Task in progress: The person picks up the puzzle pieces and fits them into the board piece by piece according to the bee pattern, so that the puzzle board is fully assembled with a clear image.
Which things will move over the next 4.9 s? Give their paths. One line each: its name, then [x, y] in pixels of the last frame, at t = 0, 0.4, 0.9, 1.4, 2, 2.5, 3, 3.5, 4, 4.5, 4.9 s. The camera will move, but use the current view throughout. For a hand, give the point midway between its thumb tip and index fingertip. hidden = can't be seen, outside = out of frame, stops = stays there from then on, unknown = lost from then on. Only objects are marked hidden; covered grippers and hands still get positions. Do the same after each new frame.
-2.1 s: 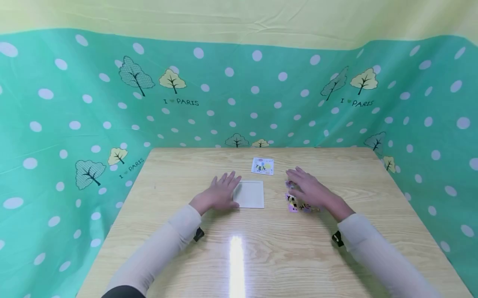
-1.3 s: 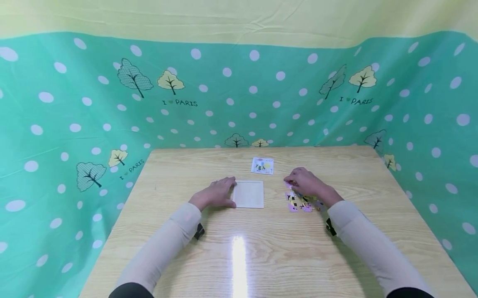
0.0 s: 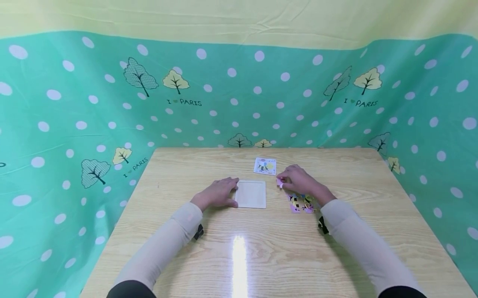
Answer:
pink corner puzzle piece with red flower: [281, 183] [270, 182] [255, 184] [244, 185] stops
right hand: [278, 183] [267, 183] [252, 184] [242, 185] [239, 186] [239, 187] [249, 181] [268, 179] [283, 179] [295, 182] [300, 185]

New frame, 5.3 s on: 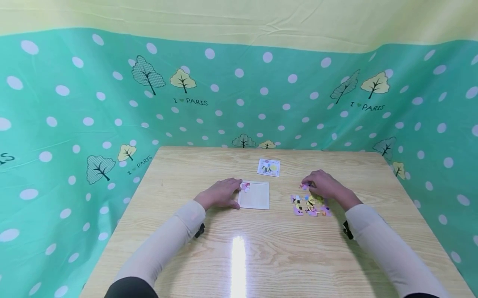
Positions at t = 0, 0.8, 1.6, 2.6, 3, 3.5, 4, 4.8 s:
pink edge puzzle piece with bee antennae: [305, 186] [290, 183] [268, 185] [252, 186] stops
right hand: [304, 187] [289, 185] [266, 186] [250, 188] [250, 187] [250, 189] [251, 186] [266, 181]

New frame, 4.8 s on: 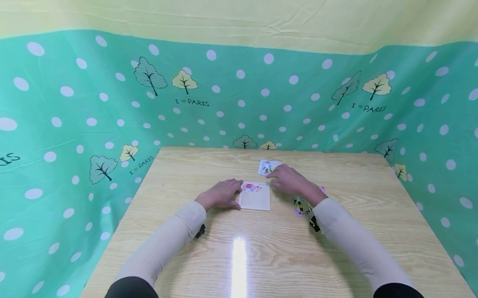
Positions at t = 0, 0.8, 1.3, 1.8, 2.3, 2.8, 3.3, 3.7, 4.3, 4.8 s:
pink corner puzzle piece with pink flower: [322, 190] hidden hidden [321, 190] [321, 190] [314, 187] [297, 184] [280, 186] [265, 188] [262, 188]
right hand: [267, 182] [293, 183] [309, 185] [318, 191] [318, 192] [313, 188] [294, 184] [277, 185] [263, 189] [259, 190]

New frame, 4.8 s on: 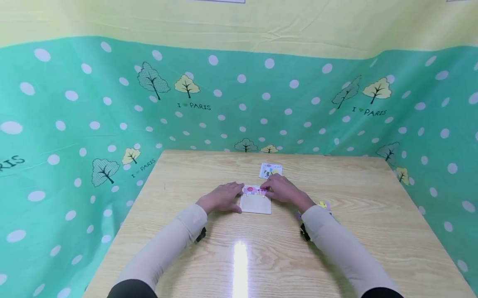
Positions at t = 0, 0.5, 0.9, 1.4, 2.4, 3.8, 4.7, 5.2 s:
puzzle piece with black bee tail: hidden hidden hidden hidden [297, 202] [275, 198] [252, 196] [247, 198]
right hand: [260, 193] [260, 193] [265, 192] [275, 194] [295, 205] [271, 200] [248, 198] [245, 199]

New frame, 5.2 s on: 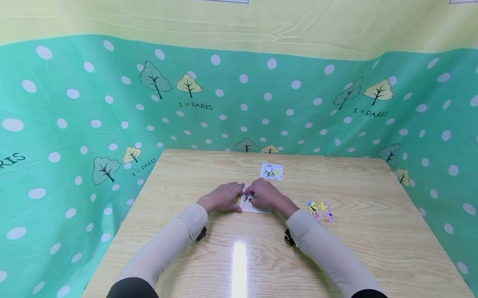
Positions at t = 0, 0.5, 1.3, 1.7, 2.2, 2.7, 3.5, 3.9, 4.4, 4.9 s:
puzzle piece with blue wing and bee stripes: [312, 205] [312, 205] hidden hidden hidden [311, 205] [312, 205] [303, 201] [288, 198] [273, 197]
right hand: [246, 199] [246, 200] [251, 194] [269, 192] [291, 197] [308, 204] [310, 207] [301, 202] [286, 199] [270, 197]

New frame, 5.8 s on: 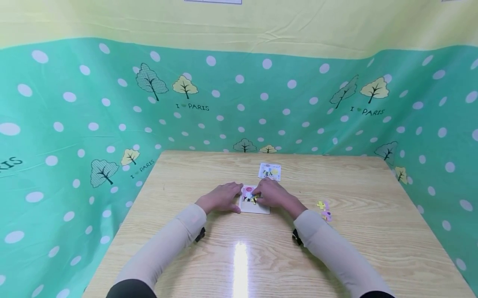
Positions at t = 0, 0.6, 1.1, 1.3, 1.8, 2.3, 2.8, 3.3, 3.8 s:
right hand: [253, 199] [253, 200] [254, 197] [259, 195] [270, 194] [289, 195] [306, 199] [319, 203] [322, 207]

